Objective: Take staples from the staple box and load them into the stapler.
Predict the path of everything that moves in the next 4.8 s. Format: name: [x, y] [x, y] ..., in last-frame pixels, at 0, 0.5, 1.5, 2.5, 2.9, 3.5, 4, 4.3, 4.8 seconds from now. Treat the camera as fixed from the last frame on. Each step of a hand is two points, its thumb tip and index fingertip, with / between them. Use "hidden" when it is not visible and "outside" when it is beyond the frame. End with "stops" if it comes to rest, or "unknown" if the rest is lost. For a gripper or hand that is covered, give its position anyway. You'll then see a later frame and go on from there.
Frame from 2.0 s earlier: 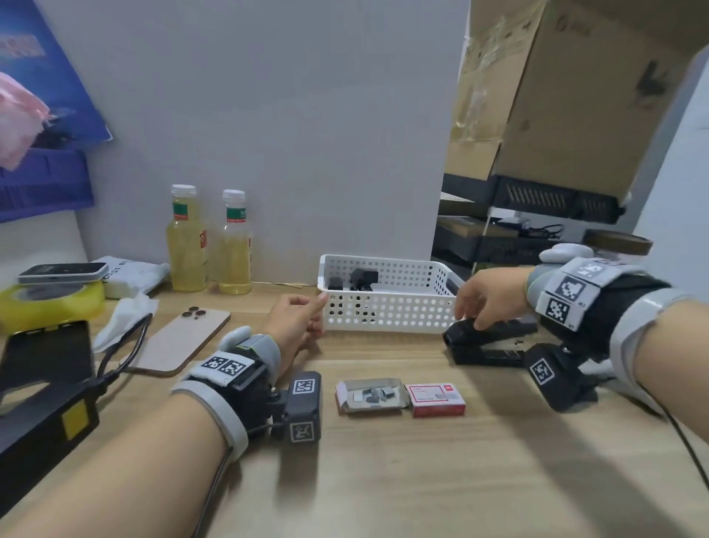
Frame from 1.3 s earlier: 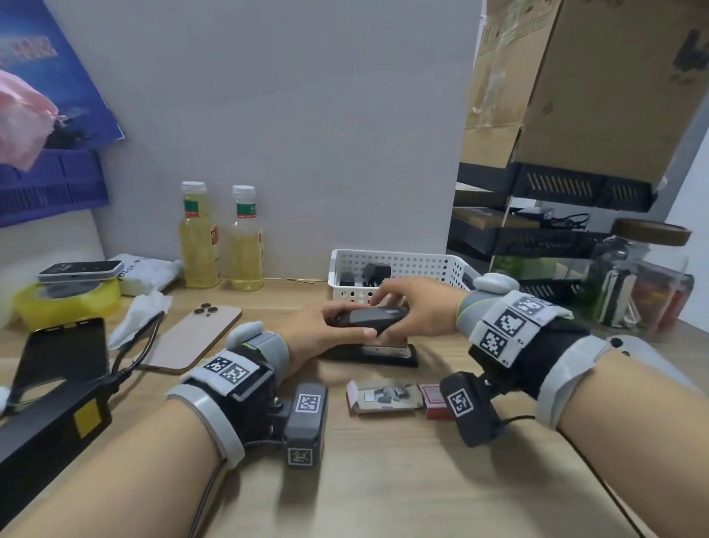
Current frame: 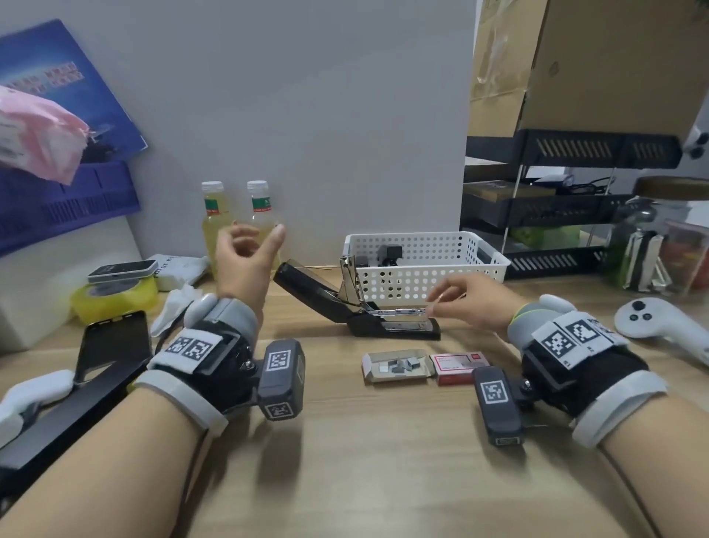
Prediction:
bunch of silver staples: [400, 365] [405, 364] [398, 304] [393, 308] [376, 313] [375, 315] [344, 335] [357, 328] [362, 327]
left hand: [284, 226]/[263, 231] [403, 369]/[404, 358] [395, 307]/[394, 298] [399, 298]/[407, 303] [389, 300]/[404, 307] [352, 335]/[376, 328] [358, 331]/[380, 324] [347, 339]/[378, 325] [358, 327]/[381, 324]
right hand: [426, 310]/[428, 303] [413, 370]/[411, 360] [399, 299]/[401, 294] [402, 305]/[398, 292] [404, 289]/[405, 283] [385, 310]/[387, 306] [382, 320]/[385, 314] [388, 292]/[384, 303] [419, 274]/[416, 305]

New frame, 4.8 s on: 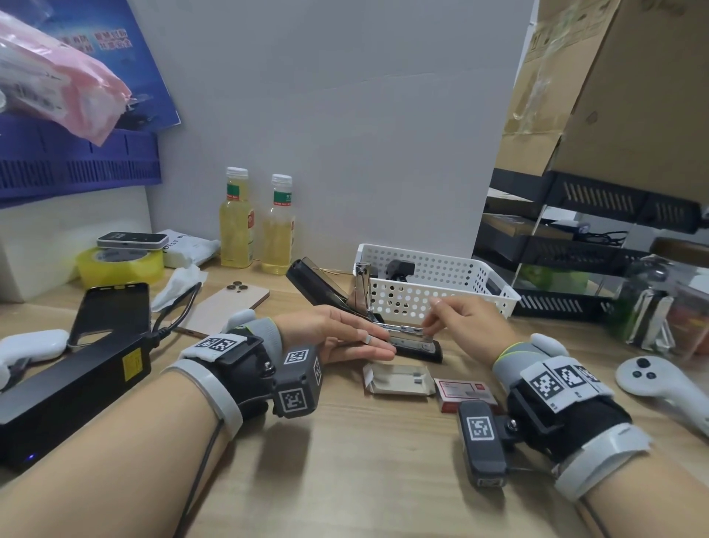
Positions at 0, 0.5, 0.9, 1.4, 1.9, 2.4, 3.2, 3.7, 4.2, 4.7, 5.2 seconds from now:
bunch of silver staples: [367, 338] [367, 337] [364, 335] [373, 334] [364, 336] [366, 335] [369, 334] [369, 335] [349, 346] stops
left hand: [363, 338]/[387, 338] [372, 332]/[388, 338] [380, 327]/[391, 338] [347, 344]/[382, 342] [349, 343]/[382, 340] [352, 344]/[381, 340] [367, 343]/[380, 338] [368, 339]/[376, 336] [338, 357]/[381, 340] [351, 351]/[379, 341] [360, 327]/[380, 339]
right hand: [432, 295]/[424, 325] [399, 320]/[398, 319] [381, 331]/[377, 326] [390, 325]/[386, 322] [390, 327]/[386, 326] [404, 303]/[390, 317] [385, 321]/[384, 327] [373, 334]/[370, 338] [397, 319]/[393, 315] [390, 326]/[387, 324] [403, 308]/[390, 318]

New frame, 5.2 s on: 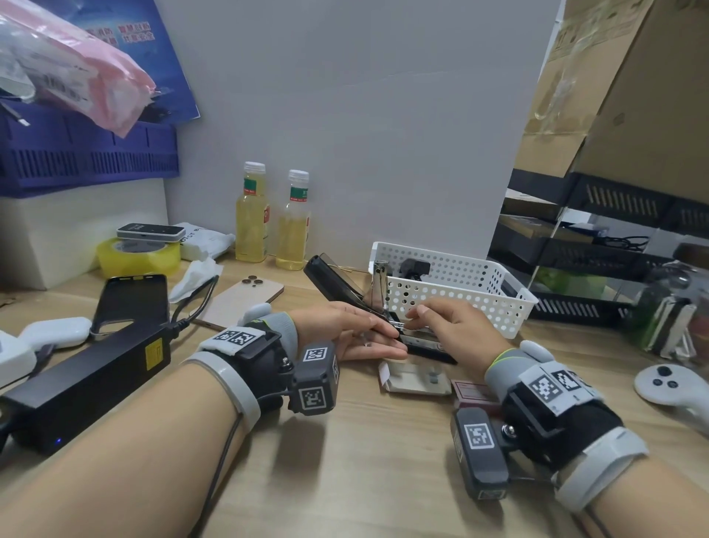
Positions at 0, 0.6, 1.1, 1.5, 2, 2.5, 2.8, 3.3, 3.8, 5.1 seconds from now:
bunch of silver staples: [367, 338] [372, 340] [378, 344] [389, 334] [389, 331] [378, 333] [374, 332] [372, 333] [370, 334] [387, 332]
left hand: [377, 324]/[396, 338] [358, 350]/[404, 326] [370, 351]/[411, 325] [388, 336]/[403, 342] [386, 333]/[398, 338] [373, 331]/[393, 335] [373, 330]/[394, 334] [372, 331]/[393, 335] [373, 331]/[394, 335] [387, 339]/[392, 334]
right hand: [419, 307]/[406, 317] [422, 313]/[417, 315] [386, 350]/[384, 345] [397, 331]/[401, 330] [396, 333]/[394, 329] [405, 323]/[405, 322] [406, 324]/[407, 323] [405, 326]/[406, 326] [408, 320]/[409, 319] [388, 336]/[390, 335]

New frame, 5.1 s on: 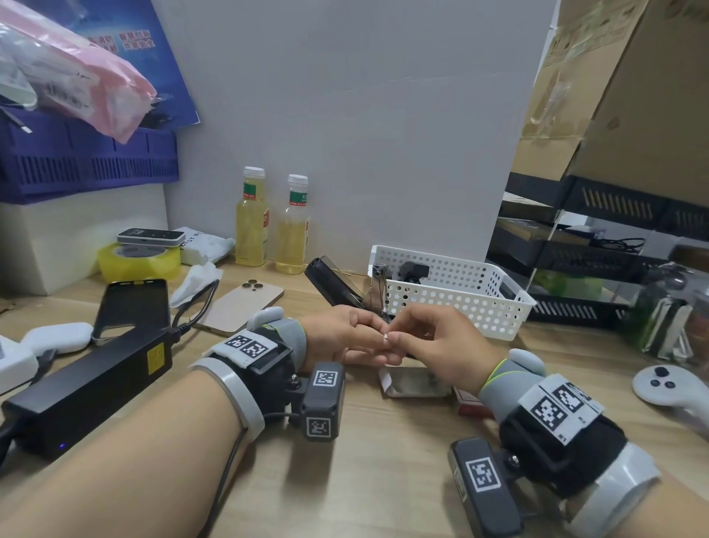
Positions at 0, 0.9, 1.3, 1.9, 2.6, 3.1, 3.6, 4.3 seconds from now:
bunch of silver staples: [387, 335] [397, 329] [400, 327] [409, 330] [409, 330] [397, 328] [395, 320] [405, 325]
left hand: [387, 342]/[392, 337] [383, 329]/[390, 331] [383, 329]/[392, 330] [386, 336]/[393, 335] [389, 338]/[395, 337] [390, 329]/[397, 334] [388, 324]/[392, 326] [362, 314]/[365, 330]
right hand: [388, 338]/[390, 338] [404, 326]/[400, 324] [405, 321]/[404, 321] [421, 325]/[424, 332] [425, 369]/[422, 365] [395, 339]/[396, 330] [389, 326]/[392, 318] [408, 313]/[409, 314]

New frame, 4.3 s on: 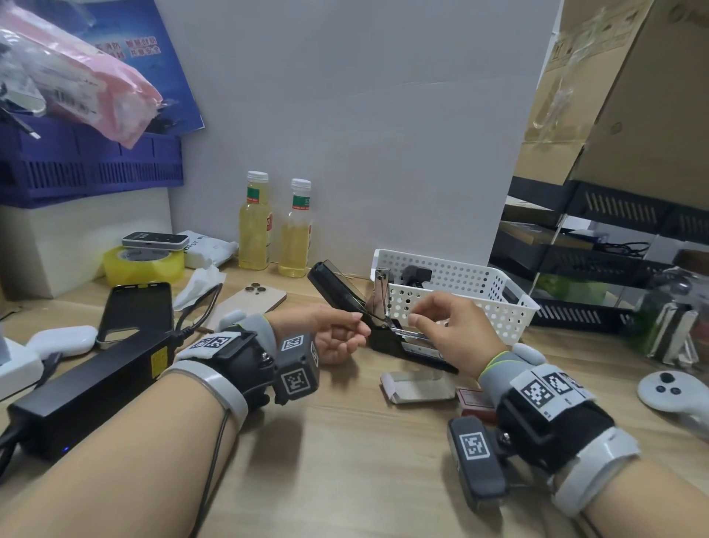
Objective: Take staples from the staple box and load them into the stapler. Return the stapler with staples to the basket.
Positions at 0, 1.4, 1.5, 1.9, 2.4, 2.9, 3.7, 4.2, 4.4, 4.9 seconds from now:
black stapler: [382, 332] [378, 331] [378, 332] [378, 331] [377, 332] [379, 332] [393, 335] [424, 334] [425, 339] [438, 299]
bunch of silver staples: [408, 329] [399, 330] [401, 332] [400, 331] [396, 329] [397, 328] [422, 336] hidden hidden hidden
left hand: [364, 319]/[368, 334] [345, 306]/[343, 291] [345, 307]/[343, 291] [344, 306]/[342, 291] [344, 305]/[342, 291] [346, 306]/[343, 290] [361, 297]/[361, 282] [433, 331]/[438, 310] [434, 341]/[443, 319] [417, 288]/[423, 270]
right hand: [410, 317]/[411, 318] [404, 335]/[406, 332] [407, 338]/[406, 333] [405, 339]/[405, 334] [399, 333]/[402, 329] [400, 337]/[405, 333] [446, 319]/[435, 331] [458, 307]/[454, 327] [455, 324]/[448, 330] [460, 285]/[443, 300]

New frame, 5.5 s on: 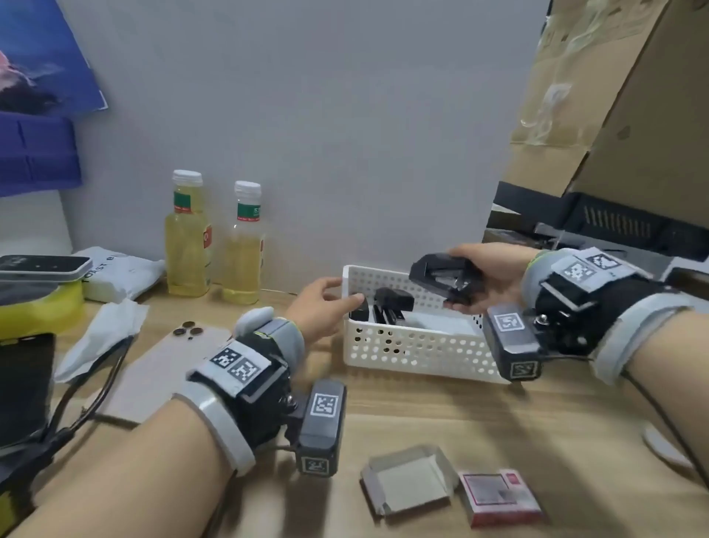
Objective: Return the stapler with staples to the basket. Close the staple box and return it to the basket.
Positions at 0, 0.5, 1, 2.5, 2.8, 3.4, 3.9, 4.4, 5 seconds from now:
black stapler: [448, 278] [424, 312] stops
gray cardboard staple box tray: [409, 480] [409, 480] [409, 480] [377, 400] [375, 397] [376, 397] [376, 392] [375, 408] [371, 423]
red and white staple box sleeve: [498, 496] [498, 496] [498, 496] [435, 397] [423, 410] [433, 398] [435, 390] [426, 400] [428, 417]
left hand: [364, 293]/[348, 280] [362, 303]/[354, 288] [424, 419]/[387, 409] [392, 408]/[398, 381] [390, 399]/[395, 377] [393, 410]/[396, 380] [397, 400]/[389, 384] [411, 421]/[405, 393] [403, 449]/[404, 418]
right hand: [442, 258]/[439, 273] [419, 300]/[439, 314] [443, 319]/[449, 325] [431, 385]/[420, 376] [421, 397]/[410, 383] [430, 387]/[423, 376] [424, 401]/[420, 378] [418, 424]/[411, 388] [419, 451]/[407, 407]

